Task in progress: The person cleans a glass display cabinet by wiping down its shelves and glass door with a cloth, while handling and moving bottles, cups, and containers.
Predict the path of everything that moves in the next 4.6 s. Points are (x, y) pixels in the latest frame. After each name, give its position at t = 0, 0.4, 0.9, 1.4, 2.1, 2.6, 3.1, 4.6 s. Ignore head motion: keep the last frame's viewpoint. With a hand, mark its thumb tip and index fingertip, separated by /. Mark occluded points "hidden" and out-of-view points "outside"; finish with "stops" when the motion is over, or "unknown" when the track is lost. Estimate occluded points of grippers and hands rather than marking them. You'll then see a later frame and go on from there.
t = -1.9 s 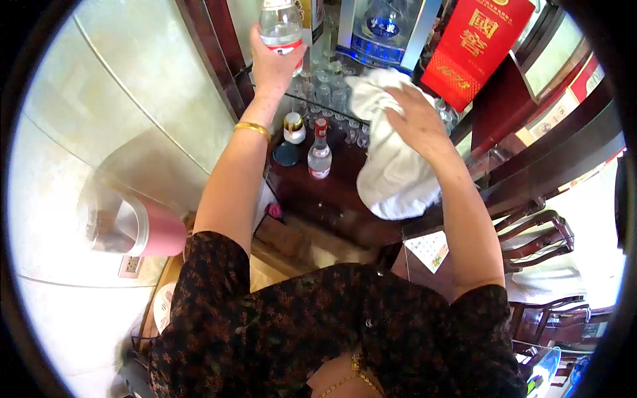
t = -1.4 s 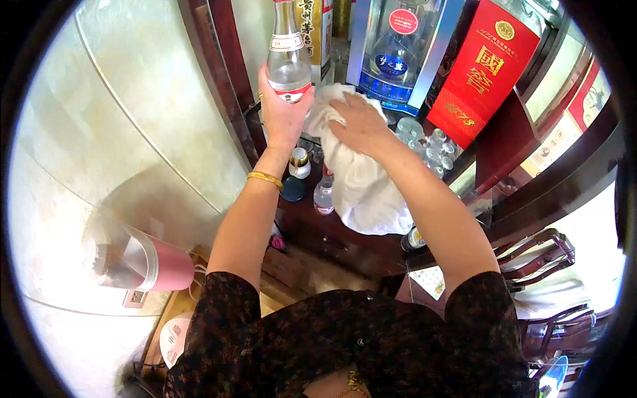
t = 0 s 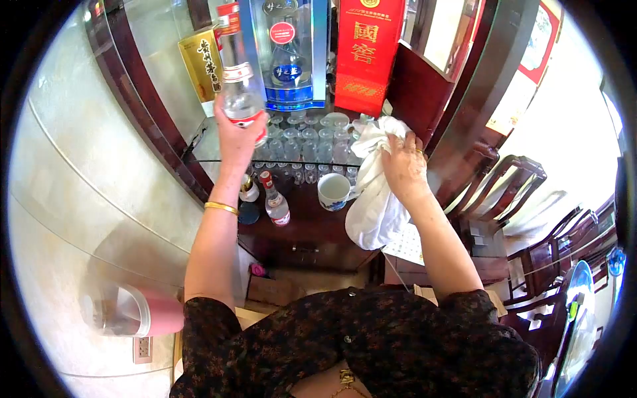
white cloth: (376, 189) (374, 192) (383, 243) (380, 243) (360, 219) (327, 168) (326, 167) hidden
clear liquor bottle with red label and cap: (240, 88) (358, 86) (407, 91) (410, 91) (408, 98) stops
gold liquor box: (202, 68) (202, 68) (202, 68) (202, 68) (202, 68) (202, 68) (210, 67) (224, 59)
left hand: (265, 114)/(225, 94) (372, 124)/(337, 83) (414, 130)/(386, 89) (420, 129)/(389, 87) (343, 102)/(316, 73) (204, 148)/(186, 142) (226, 90)/(181, 89) (248, 85)/(202, 81)
right hand: (383, 154)/(391, 137) (393, 186)/(393, 162) (401, 240)/(401, 219) (397, 238)/(396, 217) (387, 205)/(384, 182) (328, 142)/(329, 123) (325, 145)/(330, 124) unknown

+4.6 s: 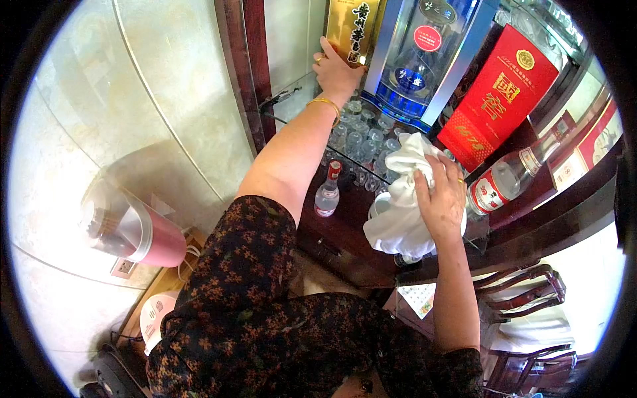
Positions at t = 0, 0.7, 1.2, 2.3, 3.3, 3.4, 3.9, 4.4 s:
white cloth: hidden (414, 209) (385, 254) (324, 164) (269, 180) (266, 192) (305, 122) (310, 108)
small black and red tool: (282, 97) (312, 90) (445, 140) (322, 235) (317, 247) (320, 249) (323, 247) hidden
left hand: (363, 68)/(318, 39) (300, 94)/(306, 87) (436, 146)/(442, 132) (333, 241)/(331, 221) (322, 251)/(321, 236) (321, 252)/(321, 239) (327, 251)/(330, 235) (328, 255)/(331, 239)

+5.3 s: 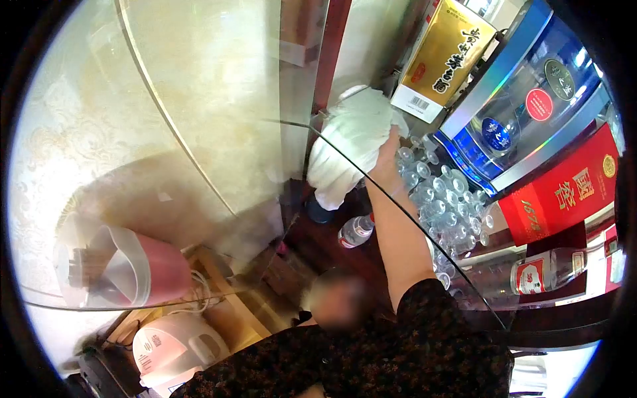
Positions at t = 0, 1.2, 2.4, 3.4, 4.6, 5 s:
white cloth: (350, 141) (363, 124) (377, 201) (366, 193) (355, 177) (393, 223)
right hand: (391, 120)/(368, 111) (411, 95)/(387, 84) (430, 86)/(423, 75) (343, 117)/(344, 97) (355, 107)/(342, 98) (389, 159)/(375, 142)

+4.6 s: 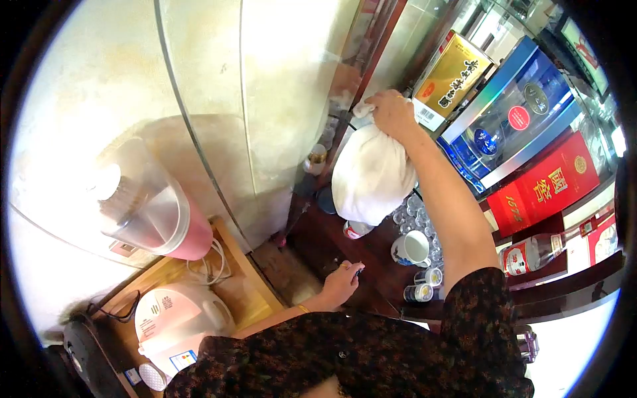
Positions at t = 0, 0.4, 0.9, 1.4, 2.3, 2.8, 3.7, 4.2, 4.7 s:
white cloth: (371, 167) (402, 202) (419, 217) (460, 280) (468, 325) (453, 322) (413, 310) (406, 295) (405, 297)
clear liquor bottle with red label and cap: (357, 229) (357, 229) (357, 229) (357, 229) (357, 229) (357, 229) (370, 222) (396, 251) (452, 124)
small black and red tool: (356, 274) (358, 273) (356, 273) (354, 273) (499, 226) (494, 229) (486, 234) stops
left hand: (356, 278)/(361, 265) (356, 279)/(361, 265) (355, 278)/(362, 267) (353, 278)/(361, 266) (491, 228)/(499, 215) (502, 234)/(502, 219) (382, 213)/(379, 201) (410, 237)/(413, 220) (497, 50)/(488, 41)
right hand: (378, 111)/(367, 104) (403, 151)/(392, 138) (430, 177)/(425, 162) (478, 252)/(481, 241) (486, 316)/(494, 310) (485, 313)/(489, 301) (434, 302)/(431, 295) (425, 285)/(419, 279) (424, 285)/(415, 280)

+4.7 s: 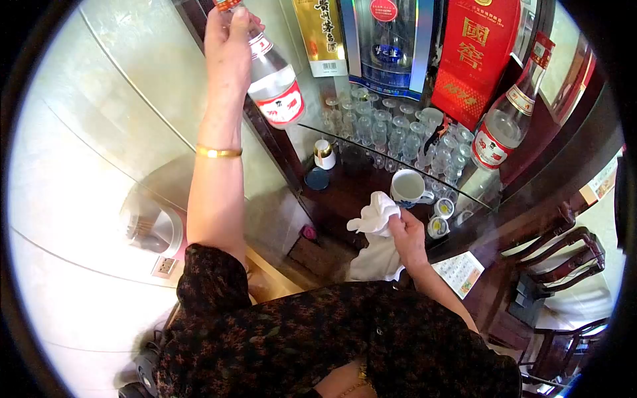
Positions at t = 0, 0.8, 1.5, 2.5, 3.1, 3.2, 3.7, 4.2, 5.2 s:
white cloth: (376, 234) (380, 234) (382, 234) (361, 213) (338, 184) (331, 160) outside outside outside
clear liquor bottle with red label and cap: (269, 75) (286, 52) (288, 52) (273, 40) stops
left hand: (237, 10)/(242, 6) (273, 7)/(270, 9) (276, 8)/(271, 7) (313, 109)/(321, 101) (342, 145)/(347, 122) (317, 120)/(320, 102) unknown
right hand: (390, 215)/(383, 214) (392, 218)/(390, 218) (394, 219)/(393, 218) (387, 191)/(374, 189) (362, 164)/(353, 122) (369, 159)/(365, 117) (461, 143)/(453, 130) (426, 158)/(409, 150) (448, 177)/(432, 165)

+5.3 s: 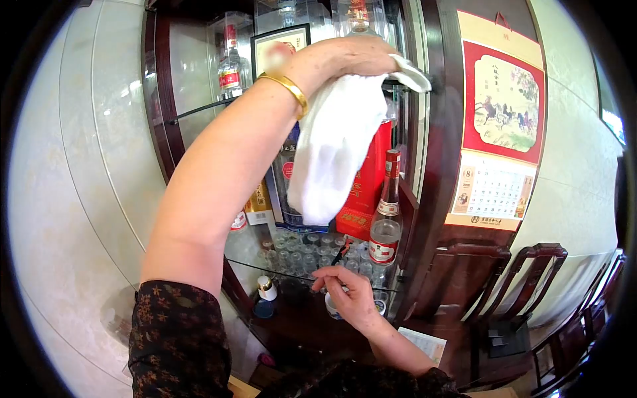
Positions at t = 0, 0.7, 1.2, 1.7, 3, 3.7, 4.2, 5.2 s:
white cloth: (338, 134) (221, 153) (212, 193) (247, 158) (356, 176) (188, 174) (264, 180) (262, 265)
left hand: (403, 70)/(392, 76) (248, 83)/(256, 82) (162, 146)/(174, 138) (219, 117)/(235, 108) (336, 93)/(366, 93) (164, 115)/(164, 105) (275, 112)/(285, 83) (244, 214)/(248, 179)
right hand: (329, 278)/(316, 273) (320, 283)/(309, 277) (316, 288)/(307, 286) (328, 288)/(318, 284) (350, 281)/(340, 277) (342, 285)/(332, 281) (328, 288)/(316, 285) (234, 236)/(258, 187)

